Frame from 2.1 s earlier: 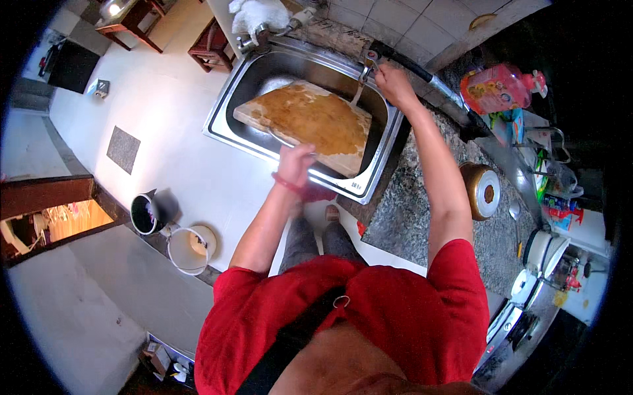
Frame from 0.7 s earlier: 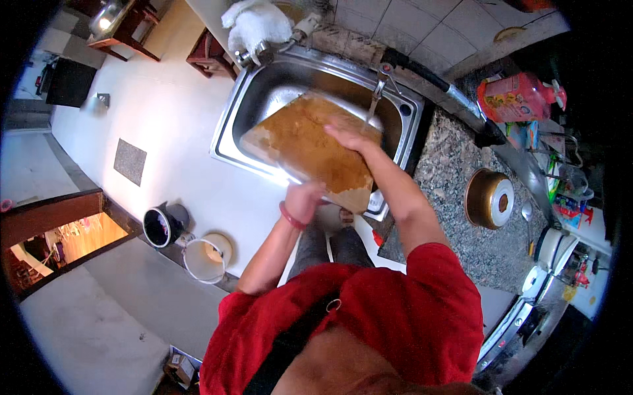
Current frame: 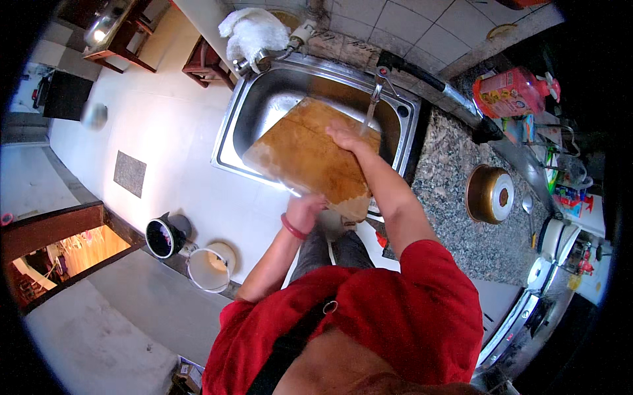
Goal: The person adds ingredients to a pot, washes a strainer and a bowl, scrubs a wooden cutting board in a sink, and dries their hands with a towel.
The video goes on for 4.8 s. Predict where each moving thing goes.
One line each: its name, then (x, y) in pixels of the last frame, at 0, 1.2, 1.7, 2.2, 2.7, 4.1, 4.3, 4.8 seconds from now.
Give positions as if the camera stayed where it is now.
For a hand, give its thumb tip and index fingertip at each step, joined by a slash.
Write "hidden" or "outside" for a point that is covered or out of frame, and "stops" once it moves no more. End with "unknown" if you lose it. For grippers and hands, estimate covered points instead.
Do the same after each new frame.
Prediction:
wooden cutting board: (314, 156) (313, 152) (309, 144) (313, 142) (312, 144) (308, 144) stops
left hand: (322, 196)/(318, 183) (323, 192)/(319, 181) (321, 181)/(320, 181) (328, 174)/(328, 166) (330, 178)/(329, 169) (332, 193)/(331, 184) (328, 196)/(326, 180) (320, 188)/(319, 181)
right hand: (325, 128)/(330, 122) (353, 129)/(360, 125) (362, 106)/(358, 104) (400, 69)/(392, 76) (391, 96)/(384, 98) (323, 168)/(312, 157) (330, 163)/(324, 145) (359, 99)/(351, 101)

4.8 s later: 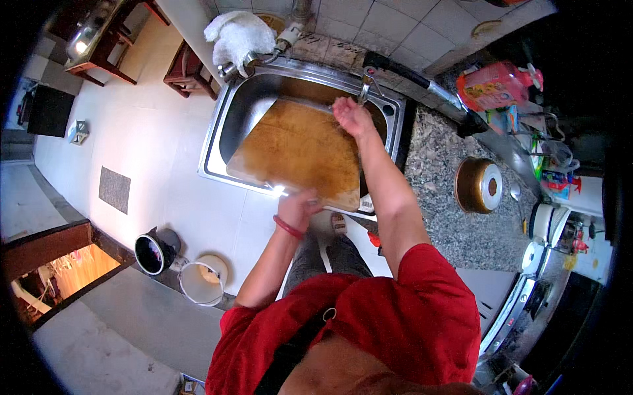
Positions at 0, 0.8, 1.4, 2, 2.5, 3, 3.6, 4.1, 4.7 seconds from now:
wooden cutting board: (297, 153) (306, 173) (308, 205) (393, 273) (465, 330) (525, 352) (551, 296) (584, 275) hidden
left hand: (312, 192)/(310, 184) (293, 162)/(296, 157) (272, 236)/(272, 211) (344, 368)/(342, 346) (380, 390)/(387, 374) (512, 326)/(518, 290) (490, 287)/(489, 279) (482, 261)/(476, 257) (487, 259)/(483, 257)
right hand: (344, 101)/(336, 103) (358, 113)/(353, 108) (309, 146)/(309, 144) (326, 135)/(310, 129) (392, 167)/(372, 144) (475, 235)/(464, 220) (523, 284)/(522, 271) (561, 284)/(561, 272) (593, 253)/(592, 244)

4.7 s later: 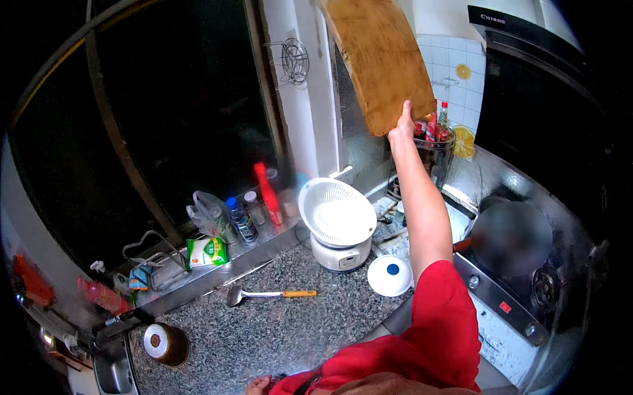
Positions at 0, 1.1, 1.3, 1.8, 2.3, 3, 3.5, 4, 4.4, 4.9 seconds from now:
wooden cutting board: (379, 57) (393, 41) (396, 39) (368, 64) (369, 98) (332, 125) hidden hidden hidden hidden
left hand: (268, 376)/(271, 376) (275, 364)/(281, 364) (277, 364)/(282, 364) (277, 375)/(279, 375) outside outside outside outside unknown
right hand: (409, 100)/(401, 103) (434, 62)/(436, 65) (444, 55)/(444, 56) (396, 102)/(394, 103) (380, 106)/(374, 106) (237, 215)/(237, 217) (114, 377)/(117, 380) (132, 373)/(131, 371) (121, 372)/(118, 366) (100, 369)/(100, 367)

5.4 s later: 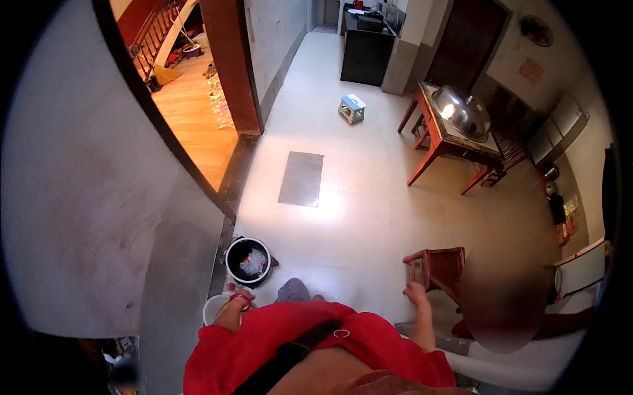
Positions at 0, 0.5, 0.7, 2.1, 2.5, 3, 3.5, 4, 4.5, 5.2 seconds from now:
left hand: (256, 303)/(251, 301) (261, 245)/(260, 243) (276, 199)/(275, 198) (295, 72)/(293, 74) (290, 75)/(288, 78) (287, 55)/(287, 57) (302, 40)/(301, 41) (303, 37)/(302, 38) outside outside
right hand: (405, 293)/(408, 288) (395, 252)/(393, 254) (400, 234)/(399, 237) (362, 94)/(363, 96) (348, 73)/(350, 75) (340, 52)/(341, 54) (338, 41)/(339, 43) (339, 7)/(340, 7) outside outside

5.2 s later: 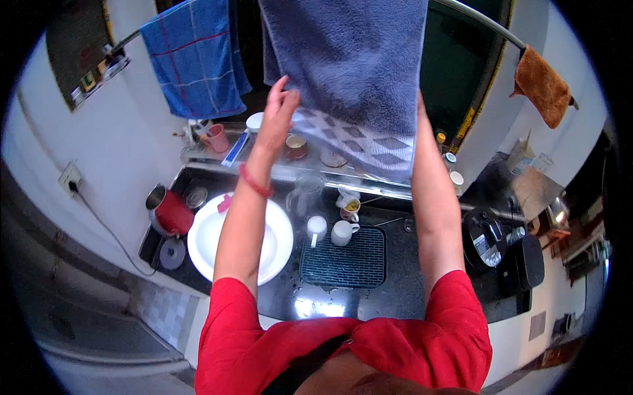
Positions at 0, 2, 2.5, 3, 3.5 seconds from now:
gray-blue towel with diamond border: (346, 79) hidden (346, 50) (357, 62) (348, 57)
right hand: (395, 77)/(380, 75) (349, 40)/(333, 39) (337, 57)/(330, 60) (397, 238)/(389, 240) (424, 380)/(423, 380)

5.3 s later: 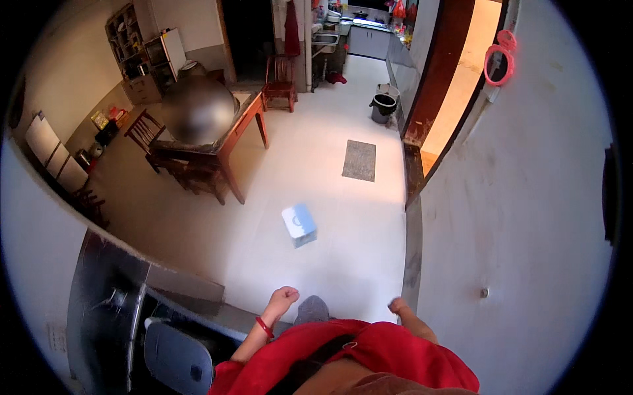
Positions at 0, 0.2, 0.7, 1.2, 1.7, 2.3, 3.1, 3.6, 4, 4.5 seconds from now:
left hand: (298, 295)/(297, 294) (288, 261)/(287, 263) (302, 175)/(301, 176) (312, 134)/(309, 135) (302, 110)/(299, 110) (333, 75)/(332, 76) (341, 51)/(340, 52) (353, 48)/(352, 48) (351, 47)/(350, 48) (356, 38)/(355, 39)
right hand: (387, 305)/(392, 306) (361, 261)/(361, 264) (388, 231)/(389, 236) (380, 178)/(380, 181) (366, 141)/(367, 144) (375, 121)/(375, 123) (375, 86)/(376, 88) (378, 81)/(380, 83) (376, 64)/(376, 65) (380, 58)/(381, 59)

